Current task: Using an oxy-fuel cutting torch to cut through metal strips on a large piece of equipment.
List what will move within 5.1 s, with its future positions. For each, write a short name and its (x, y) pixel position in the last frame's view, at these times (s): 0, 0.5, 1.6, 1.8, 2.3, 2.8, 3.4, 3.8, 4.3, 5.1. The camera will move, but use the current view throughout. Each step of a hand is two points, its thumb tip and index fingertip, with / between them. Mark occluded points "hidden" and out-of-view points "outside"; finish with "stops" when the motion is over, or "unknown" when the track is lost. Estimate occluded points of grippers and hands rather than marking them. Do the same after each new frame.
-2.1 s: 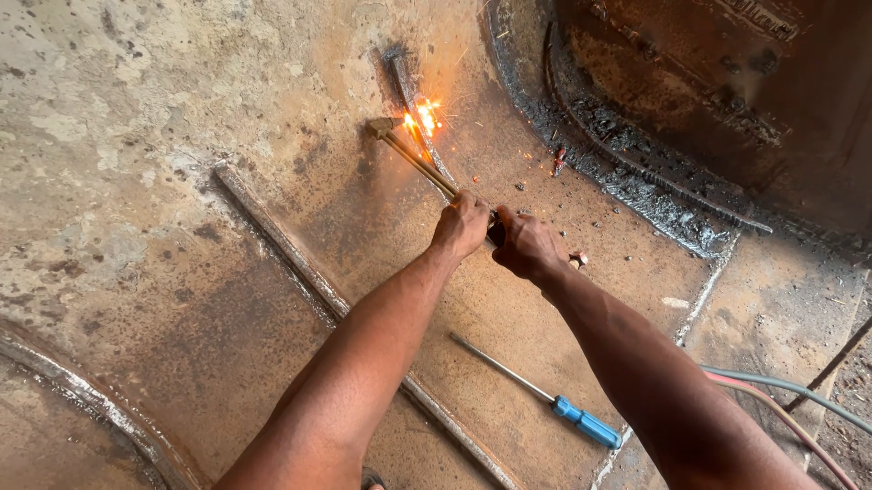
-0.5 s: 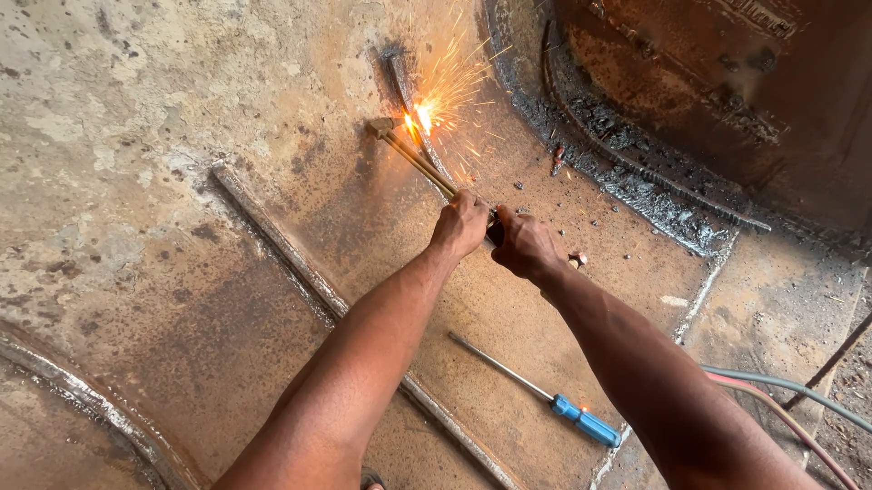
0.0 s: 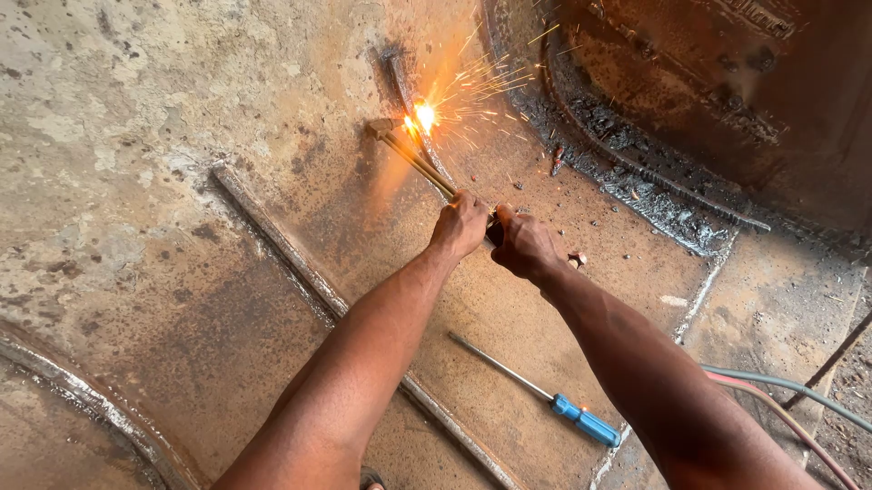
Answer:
left hand: (482, 204)/(470, 209) (482, 204)/(473, 210) (477, 223)/(474, 207) (477, 219)/(474, 206) (480, 207)/(471, 211) (477, 218)/(473, 216) (474, 221)/(473, 211) (476, 222)/(473, 211) (482, 212)/(475, 218) (477, 220)/(472, 215)

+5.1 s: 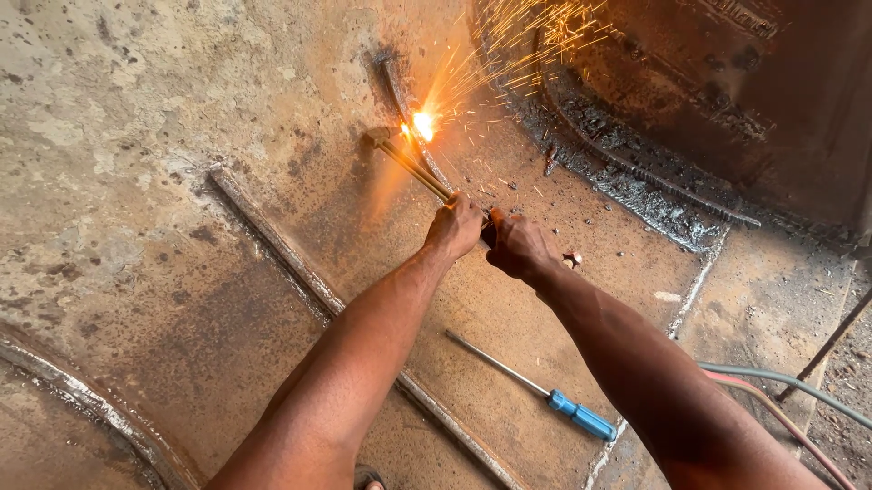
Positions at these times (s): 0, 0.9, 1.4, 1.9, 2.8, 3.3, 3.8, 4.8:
brass oxy-fuel cutting torch: (444, 193) (444, 193) (443, 193) (444, 193) (464, 214) (457, 203) stops
left hand: (473, 221)/(467, 216) (471, 223)/(469, 213) (472, 222)/(471, 216) (472, 220)/(471, 214) (509, 158)/(502, 131) (470, 118)/(460, 109) (379, 133)/(380, 142) (297, 86)/(324, 148)

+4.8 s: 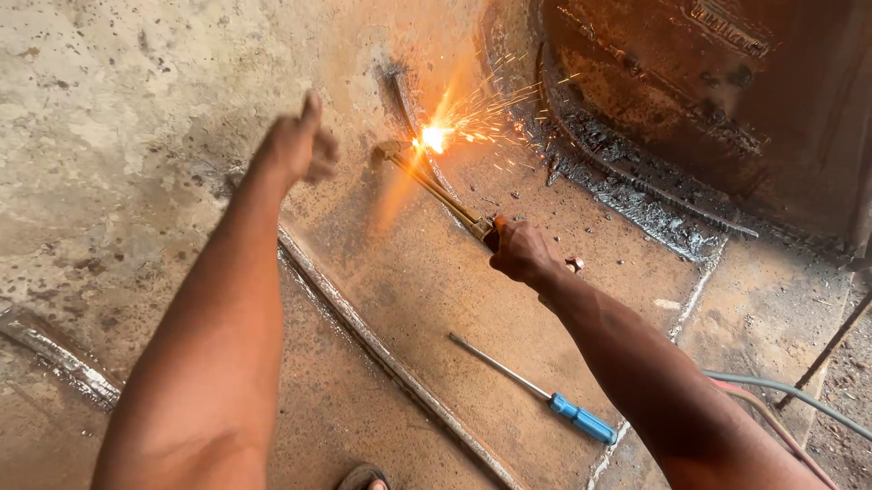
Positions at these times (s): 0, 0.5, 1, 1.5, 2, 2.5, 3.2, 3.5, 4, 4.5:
left hand: (310, 92)/(333, 152) (451, 226)/(418, 219) (510, 246)/(482, 263) (510, 245)/(475, 265) (509, 245)/(474, 267) (510, 244)/(480, 257) (510, 245)/(477, 264) stops
right hand: (506, 250)/(504, 241) (502, 252)/(503, 240) (492, 248)/(502, 239) stops

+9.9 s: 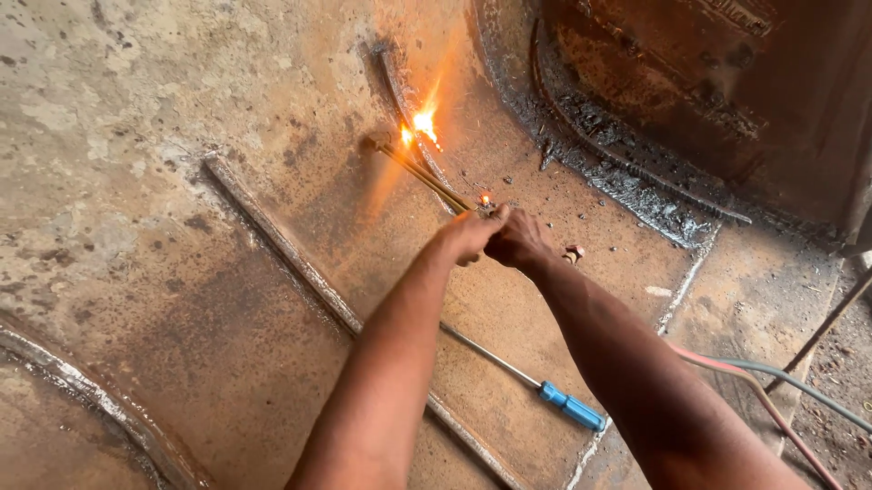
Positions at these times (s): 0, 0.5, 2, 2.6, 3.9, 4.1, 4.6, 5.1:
left hand: (507, 213)/(483, 251) (515, 216)/(499, 240) (503, 208)/(490, 233) stops
right hand: (489, 238)/(497, 237) (492, 237)/(519, 219) (490, 230)/(509, 225) (491, 225)/(502, 224) stops

